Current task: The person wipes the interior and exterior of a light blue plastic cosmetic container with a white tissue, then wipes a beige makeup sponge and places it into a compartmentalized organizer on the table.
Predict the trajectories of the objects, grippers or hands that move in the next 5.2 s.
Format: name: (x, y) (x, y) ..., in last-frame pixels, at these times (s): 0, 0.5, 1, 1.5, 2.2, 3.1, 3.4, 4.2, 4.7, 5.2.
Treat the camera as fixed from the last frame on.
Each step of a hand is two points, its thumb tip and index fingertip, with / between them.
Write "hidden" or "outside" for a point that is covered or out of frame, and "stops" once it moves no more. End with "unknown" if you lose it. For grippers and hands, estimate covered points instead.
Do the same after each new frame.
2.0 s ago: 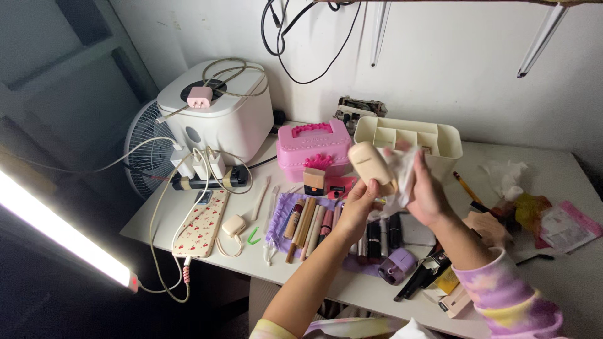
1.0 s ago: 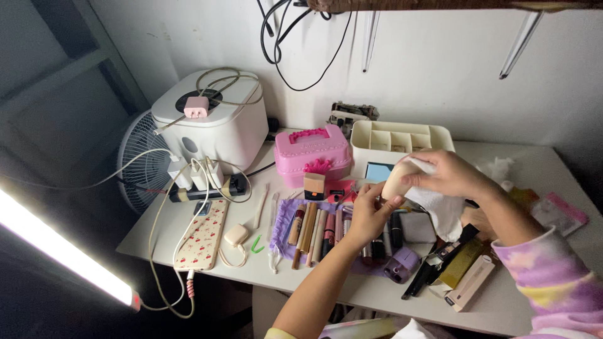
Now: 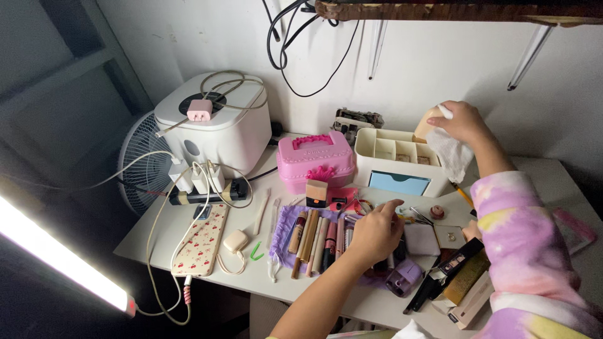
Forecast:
white wiping tissue: (450, 151) (447, 154) (462, 156) (562, 231) (502, 213) (423, 183) (419, 187) (527, 232) (523, 234) (512, 227)
small orange tube with white cap: hidden hidden hidden (504, 212) (466, 189) (394, 195) (428, 196) (506, 200) (506, 204) (493, 198)
left hand: (401, 221)/(400, 203) (402, 225)/(400, 206) (400, 227)/(397, 206) (396, 227)/(398, 211) (407, 222)/(400, 199) (380, 198)/(394, 207) (378, 201)/(393, 203) (385, 205)/(389, 195) (380, 206)/(384, 196) (382, 209)/(386, 199)
right hand: (429, 121)/(439, 110) (423, 130)/(430, 113) (440, 132)/(448, 109) (518, 207)/(518, 187) (483, 181)/(480, 172) (468, 149)/(442, 140) (447, 161)/(435, 149) (502, 196)/(509, 187) (503, 201)/(511, 194) (491, 196)/(497, 189)

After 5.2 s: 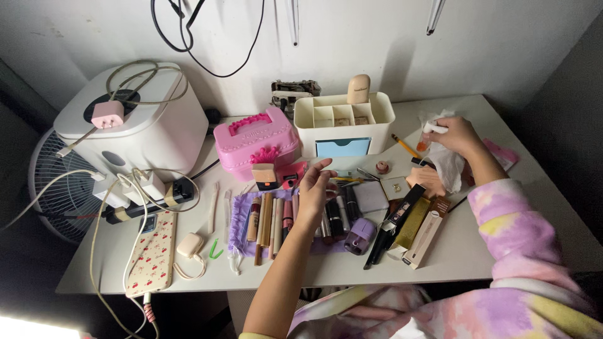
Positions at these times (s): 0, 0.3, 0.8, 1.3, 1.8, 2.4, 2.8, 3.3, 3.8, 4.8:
white wiping tissue: (447, 162) (446, 163) (449, 169) (465, 198) (466, 194) (460, 191) (397, 197) (336, 127) (314, 159) (346, 143)
peach star-shaped compact: (425, 180) (425, 180) (425, 180) (425, 180) (431, 181) (423, 156) (357, 170) (328, 159) (332, 171) (335, 160)
left hand: (328, 173)/(330, 162) (330, 173)/(332, 163) (329, 173)/(330, 163) (332, 176)/(334, 165) (333, 177)/(335, 166) (349, 179)/(350, 167) (342, 179)/(352, 161) (331, 171)/(332, 157) (343, 180)/(341, 165) (338, 174)/(337, 163)
right hand: (425, 138)/(430, 130) (423, 139)/(429, 131) (425, 143)/(438, 132) (444, 192)/(409, 169) (450, 195)/(418, 166) (438, 176)/(419, 146) (376, 187)/(351, 158) (336, 155)/(324, 134) (330, 146)/(325, 144) (353, 130)/(349, 145)

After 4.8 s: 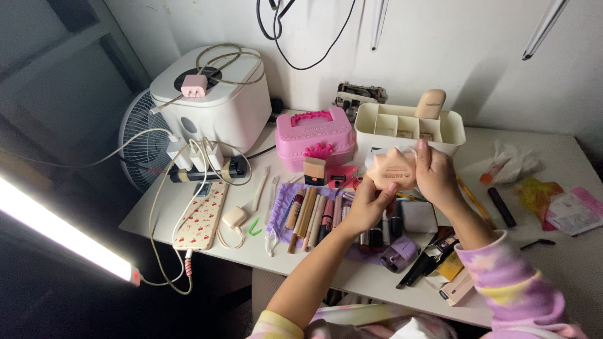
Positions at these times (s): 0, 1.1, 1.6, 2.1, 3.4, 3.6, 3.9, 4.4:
white wiping tissue: (407, 155) (419, 133) (391, 169) (388, 156) (396, 176) (400, 170) (393, 176) (403, 174)
peach star-shaped compact: (392, 170) (387, 169) (393, 188) (380, 181) (390, 194) (388, 189) (380, 172) (389, 179)
left hand: (393, 184)/(394, 174) (377, 170)/(390, 166) (397, 206)/(399, 182) (387, 189)/(388, 178) (381, 180)/(399, 182) (399, 195)/(392, 178) (382, 180)/(387, 166) (384, 184)/(400, 177)
right hand: (418, 144)/(410, 159) (445, 133)/(420, 131) (395, 162)/(394, 162) (386, 172)/(383, 159) (411, 148)/(398, 157) (415, 145)/(400, 153) (394, 158)/(386, 148) (403, 151)/(403, 155)

